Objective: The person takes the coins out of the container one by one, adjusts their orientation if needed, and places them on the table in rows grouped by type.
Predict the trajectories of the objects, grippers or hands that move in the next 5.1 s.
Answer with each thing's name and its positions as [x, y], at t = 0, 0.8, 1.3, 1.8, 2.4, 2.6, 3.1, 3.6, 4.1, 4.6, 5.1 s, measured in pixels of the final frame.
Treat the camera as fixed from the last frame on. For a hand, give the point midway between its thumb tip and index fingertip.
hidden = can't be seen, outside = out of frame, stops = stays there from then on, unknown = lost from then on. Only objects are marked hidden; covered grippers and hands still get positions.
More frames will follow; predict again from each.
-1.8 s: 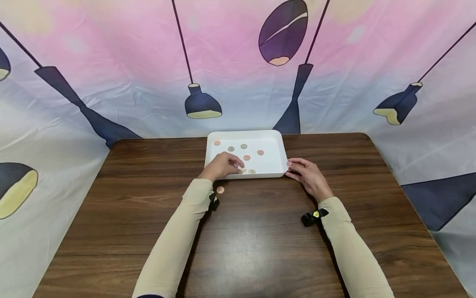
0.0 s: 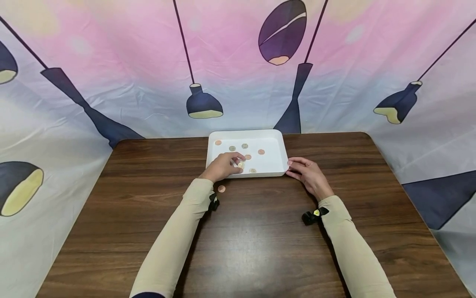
gold coin: [241, 165] [241, 166] [241, 167] [241, 167] [241, 168] [240, 166] [229, 166] [218, 192] [219, 206] stops
left hand: [238, 166] [236, 168] [236, 168] [237, 169] [238, 170] [237, 167] [224, 167] [213, 196] [213, 211] stops

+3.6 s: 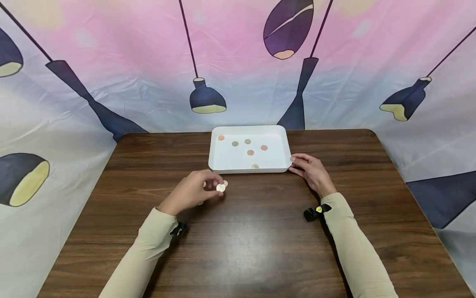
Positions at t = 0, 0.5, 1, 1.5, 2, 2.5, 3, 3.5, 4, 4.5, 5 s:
gold coin: [221, 188] [222, 201] stops
left hand: [216, 191] [215, 206] [217, 204] [217, 203] [221, 189] [234, 155] [241, 152] [244, 153] stops

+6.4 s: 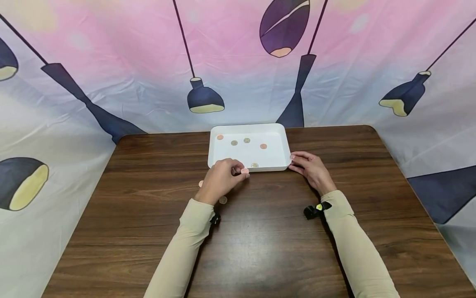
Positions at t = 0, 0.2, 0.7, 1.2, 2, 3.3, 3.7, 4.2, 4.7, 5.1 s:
copper coin: [245, 171] [245, 175] [246, 182] stops
gold coin: [254, 165] [254, 165] [254, 165] [254, 165] [254, 165] [253, 162] [246, 157] stops
left hand: [240, 174] [240, 178] [241, 185] [240, 184] [218, 155] [245, 160] [239, 154] stops

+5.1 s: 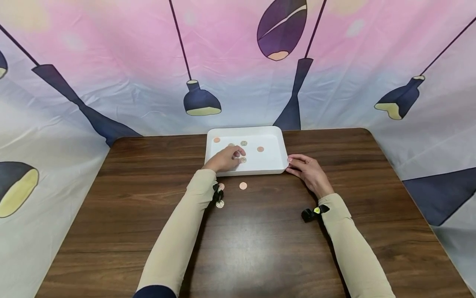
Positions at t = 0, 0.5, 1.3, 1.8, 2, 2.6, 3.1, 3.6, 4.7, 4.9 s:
gold coin: [243, 160] [243, 160] [240, 160] [240, 161] [240, 162] [239, 159] [238, 181] [241, 201] stops
left hand: [237, 159] [238, 162] [237, 161] [235, 163] [235, 164] [234, 162] [234, 184] [236, 205] [224, 178] [209, 159]

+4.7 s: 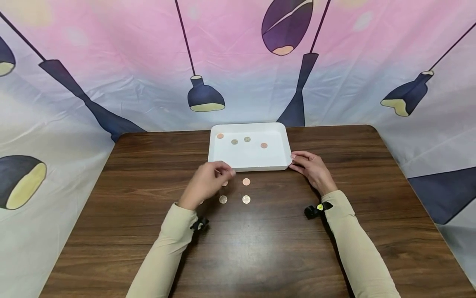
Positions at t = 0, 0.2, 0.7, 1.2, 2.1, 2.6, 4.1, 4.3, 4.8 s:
copper coin: [264, 145] [264, 145] [264, 145] [264, 145] [264, 145] [264, 146] [266, 148] [267, 148] [265, 168]
left hand: [227, 175] [213, 156] [202, 147] [203, 153] stops
right hand: [286, 155] [286, 155] [286, 155] [285, 156] [260, 143] [255, 144] [259, 147] [261, 148] [258, 170]

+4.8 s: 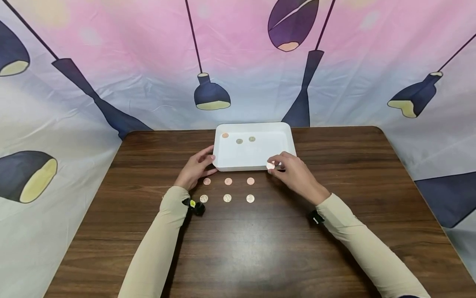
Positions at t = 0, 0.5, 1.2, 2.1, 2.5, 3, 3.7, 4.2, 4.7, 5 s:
copper coin: [270, 166] [274, 181] stops
right hand: [263, 168] [267, 184] [266, 182] [263, 159] [251, 140] [247, 138] [245, 141] [246, 141] stops

